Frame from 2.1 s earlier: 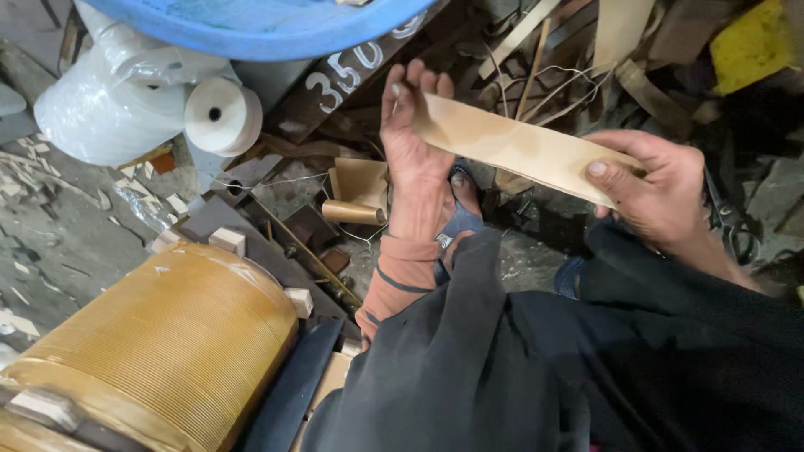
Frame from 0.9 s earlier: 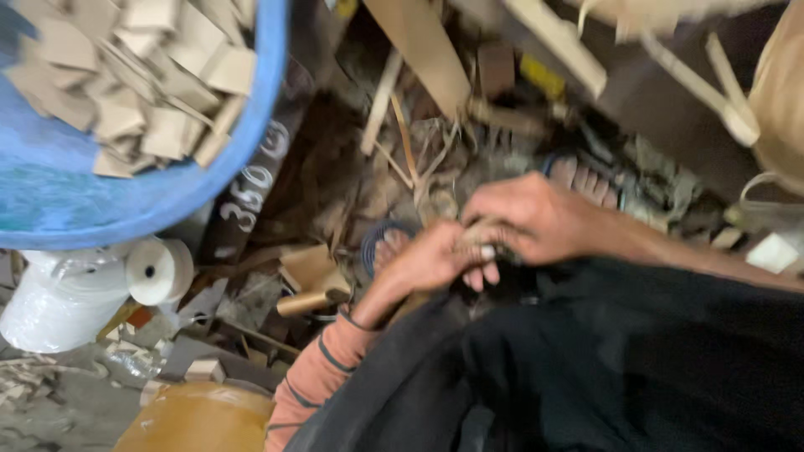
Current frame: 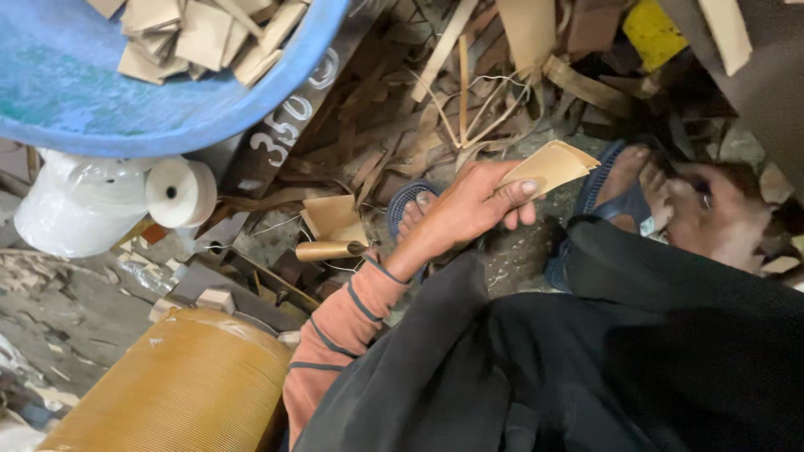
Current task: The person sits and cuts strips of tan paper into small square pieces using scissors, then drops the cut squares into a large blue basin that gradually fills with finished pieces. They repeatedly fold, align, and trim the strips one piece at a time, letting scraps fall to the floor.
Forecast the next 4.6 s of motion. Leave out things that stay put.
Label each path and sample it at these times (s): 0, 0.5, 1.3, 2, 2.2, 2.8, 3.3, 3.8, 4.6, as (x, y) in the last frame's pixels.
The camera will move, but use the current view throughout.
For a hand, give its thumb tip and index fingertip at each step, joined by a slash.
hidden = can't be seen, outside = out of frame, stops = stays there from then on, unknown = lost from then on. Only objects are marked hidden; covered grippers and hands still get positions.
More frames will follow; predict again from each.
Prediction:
stack of tan paper strips: (534, 176) (486, 190) (466, 179) (463, 192) (462, 195) (457, 196) (459, 204) (458, 216) (458, 217)
large black-handled scissors: (688, 176) (695, 182) (702, 167) (580, 179) (584, 173) (586, 170) (587, 172) (583, 169) (578, 185)
left hand: (533, 184)/(535, 195) (501, 162)/(515, 178) (491, 140)/(500, 164) (493, 155)/(502, 162) (495, 159)/(506, 164) (494, 158)/(502, 167) (493, 165)/(503, 172) (494, 171)/(521, 171) (494, 158)/(508, 172)
right hand: (670, 187)/(685, 180) (671, 212)/(687, 198) (669, 236)/(670, 204) (607, 246)/(597, 205) (608, 245)/(603, 203) (602, 244)/(616, 210) (611, 233)/(628, 214) (609, 235)/(605, 197) (608, 243)/(612, 221)

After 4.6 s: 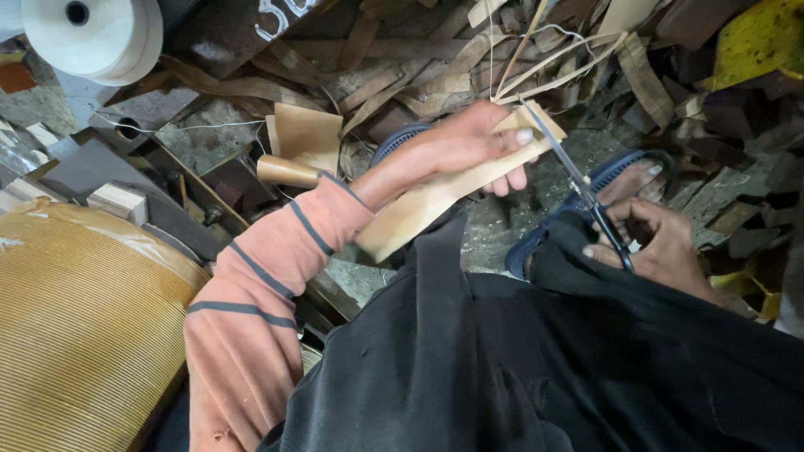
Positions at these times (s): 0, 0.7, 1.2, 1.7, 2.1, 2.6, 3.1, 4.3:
stack of tan paper strips: (460, 186) (461, 213) (460, 218) (492, 222) (478, 163) (525, 130) (542, 101) (570, 84)
large black-handled scissors: (582, 188) (572, 199) (561, 194) (572, 174) (606, 85) (729, 17) (720, 42) (592, 184)
left hand: (526, 135)/(529, 154) (533, 165)/(529, 186) (529, 170)/(524, 196) (572, 196)/(567, 216) (547, 127)/(556, 111) (525, 147)/(535, 136) (503, 134)/(517, 124) (528, 117)/(538, 119)
right hand: (589, 253)/(599, 233) (580, 256)/(587, 236) (565, 257)/(578, 235) (573, 249)/(570, 213) (550, 195)/(565, 166) (632, 83)/(665, 61) (647, 80)/(686, 54) (604, 262)/(596, 225)

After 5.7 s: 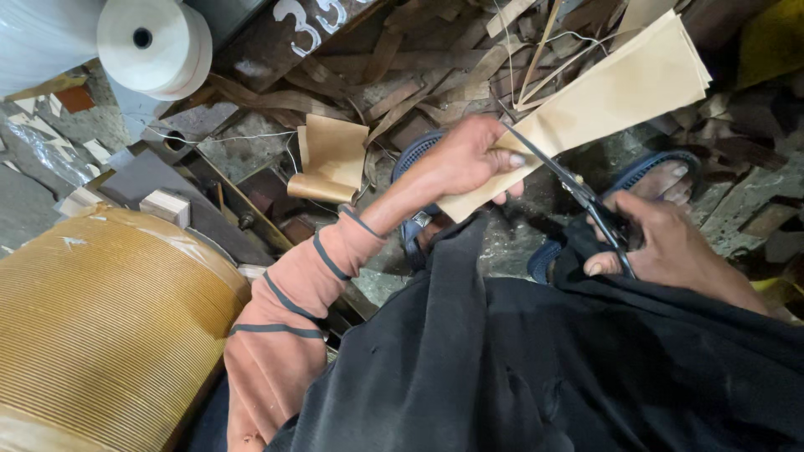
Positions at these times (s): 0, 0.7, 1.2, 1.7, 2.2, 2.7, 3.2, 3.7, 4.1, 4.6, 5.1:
stack of tan paper strips: (565, 123) (565, 128) (561, 146) (529, 140) (543, 147) (532, 152) (483, 201) (475, 203) (471, 198) (472, 194) (479, 200)
large black-handled scissors: (579, 191) (571, 197) (566, 198) (556, 198) (557, 199) (547, 200) (544, 198) (544, 199) (537, 189) (534, 191) (567, 180)
left hand: (523, 159)/(529, 158) (524, 161)/(523, 166) (524, 175)/(520, 181) (516, 170)/(519, 174) (521, 177)/(517, 188) (515, 183)/(511, 195) (511, 184)/(509, 194) (505, 188)/(513, 186) (504, 183)/(506, 186) (498, 184)/(500, 189) (504, 198)/(508, 199)
right hand: (583, 270)/(602, 225) (580, 259)/(594, 236) (567, 268)/(587, 236) (561, 260)/(575, 240) (564, 263)/(583, 246) (557, 264)/(563, 238) (553, 259)/(567, 243) (555, 259)/(566, 239) (570, 261)/(551, 231) (564, 261)/(560, 231) (566, 259)/(563, 218)

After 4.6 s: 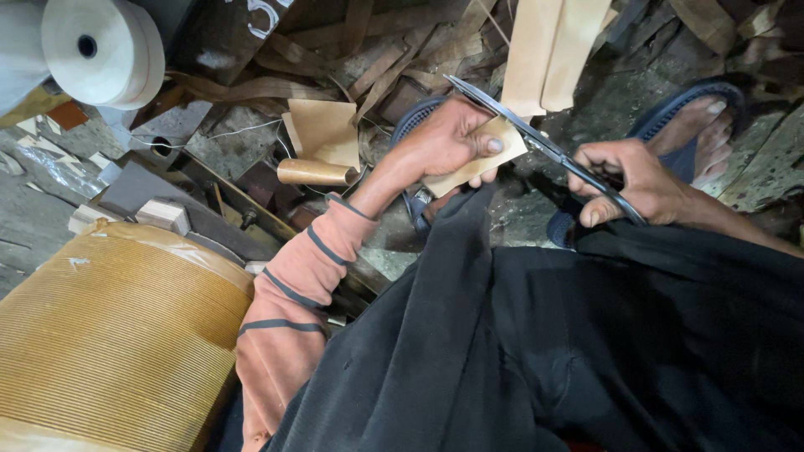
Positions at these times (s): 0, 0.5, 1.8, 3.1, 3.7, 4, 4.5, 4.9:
stack of tan paper strips: (477, 159) (484, 166) (632, 95) (594, 77) (535, 24) (522, 11) (541, 33) (531, 61)
large black-handled scissors: (546, 148) (579, 132) outside outside (651, 35) (633, 145) (632, 131) (624, 129)
left hand: (505, 145)/(508, 150) (511, 160)/(516, 161) (626, 86)/(631, 14) (548, 81)/outside (525, 37)/outside (512, 15)/outside (541, 39)/(545, 1) (542, 55)/(547, 24)
right hand: (584, 222)/(579, 189) (583, 221)/(579, 176) (638, 78)/(629, 30) (618, 65)/(647, 27) (642, 160)/(622, 131) (725, 236)/(639, 204) (724, 235)/(632, 199) (683, 240)/(640, 200)

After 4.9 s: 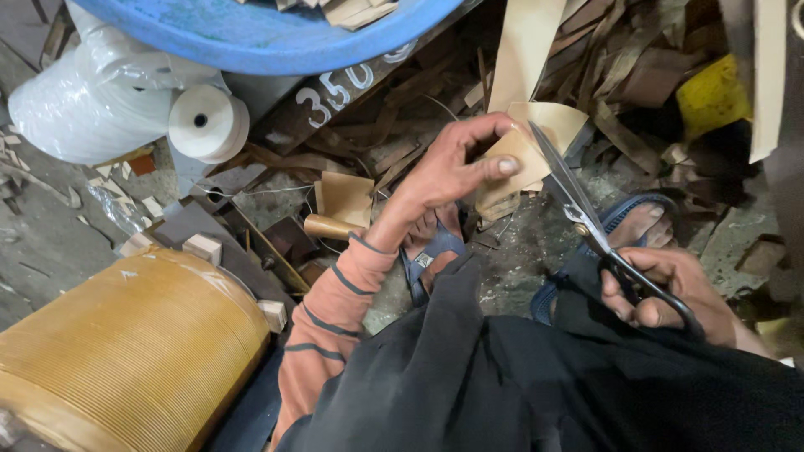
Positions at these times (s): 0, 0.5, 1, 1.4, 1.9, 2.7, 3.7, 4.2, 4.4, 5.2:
stack of tan paper strips: (513, 169) (519, 176) (533, 184) (529, 186) (530, 201) (518, 173) (536, 189) (539, 175) (531, 185) (536, 150)
large black-handled scissors: (588, 226) (582, 228) (591, 229) (586, 231) (587, 225) (604, 216) (589, 91) (609, 95) (614, 84) (603, 97)
left hand: (519, 166)/(524, 146) (534, 168)/(541, 167) (539, 180)/(548, 179) (543, 187)/(546, 189) (551, 194)/(558, 204) (530, 158)/(543, 159) (532, 206)/(537, 200) (521, 200)/(518, 195) (495, 216)/(505, 179) (530, 189)/(504, 134)
right hand: (638, 320)/(608, 287) (638, 313)/(584, 283) (675, 314)/(608, 294) (641, 316)/(604, 289) (644, 313)/(611, 291) (589, 277)/(604, 244) (561, 176)/(564, 165) (542, 186)/(554, 160) (547, 176)/(567, 165) (548, 164)/(568, 157)

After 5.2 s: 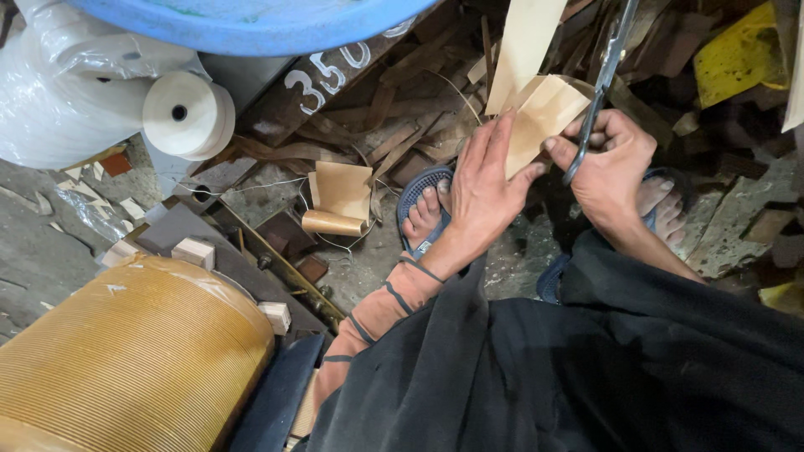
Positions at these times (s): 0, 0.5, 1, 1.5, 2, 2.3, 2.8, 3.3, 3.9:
stack of tan paper strips: (540, 126) (533, 134) (531, 145) (512, 135) (544, 163) (554, 155) (549, 175) (562, 156) (556, 164)
large black-handled scissors: (609, 65) (603, 72) (593, 77) (596, 65) (600, 49) (607, 69) (574, 114) (644, 73) (622, 77)
left hand: (536, 167)/(508, 110) (548, 183)/(534, 126) (523, 176)/(521, 136) (517, 180)/(492, 120) (479, 205)/(523, 191) (532, 181)/(532, 170) (543, 176)/(530, 168) (553, 181)/(528, 125) (545, 168)/(529, 160)
right hand: (551, 139)/(573, 132) (543, 150)/(567, 136) (542, 152)/(562, 140) (545, 151)/(570, 137) (560, 142)/(576, 124) (556, 157)/(579, 140) (566, 202)/(576, 164) (577, 165)/(593, 159) (576, 171)/(591, 160)

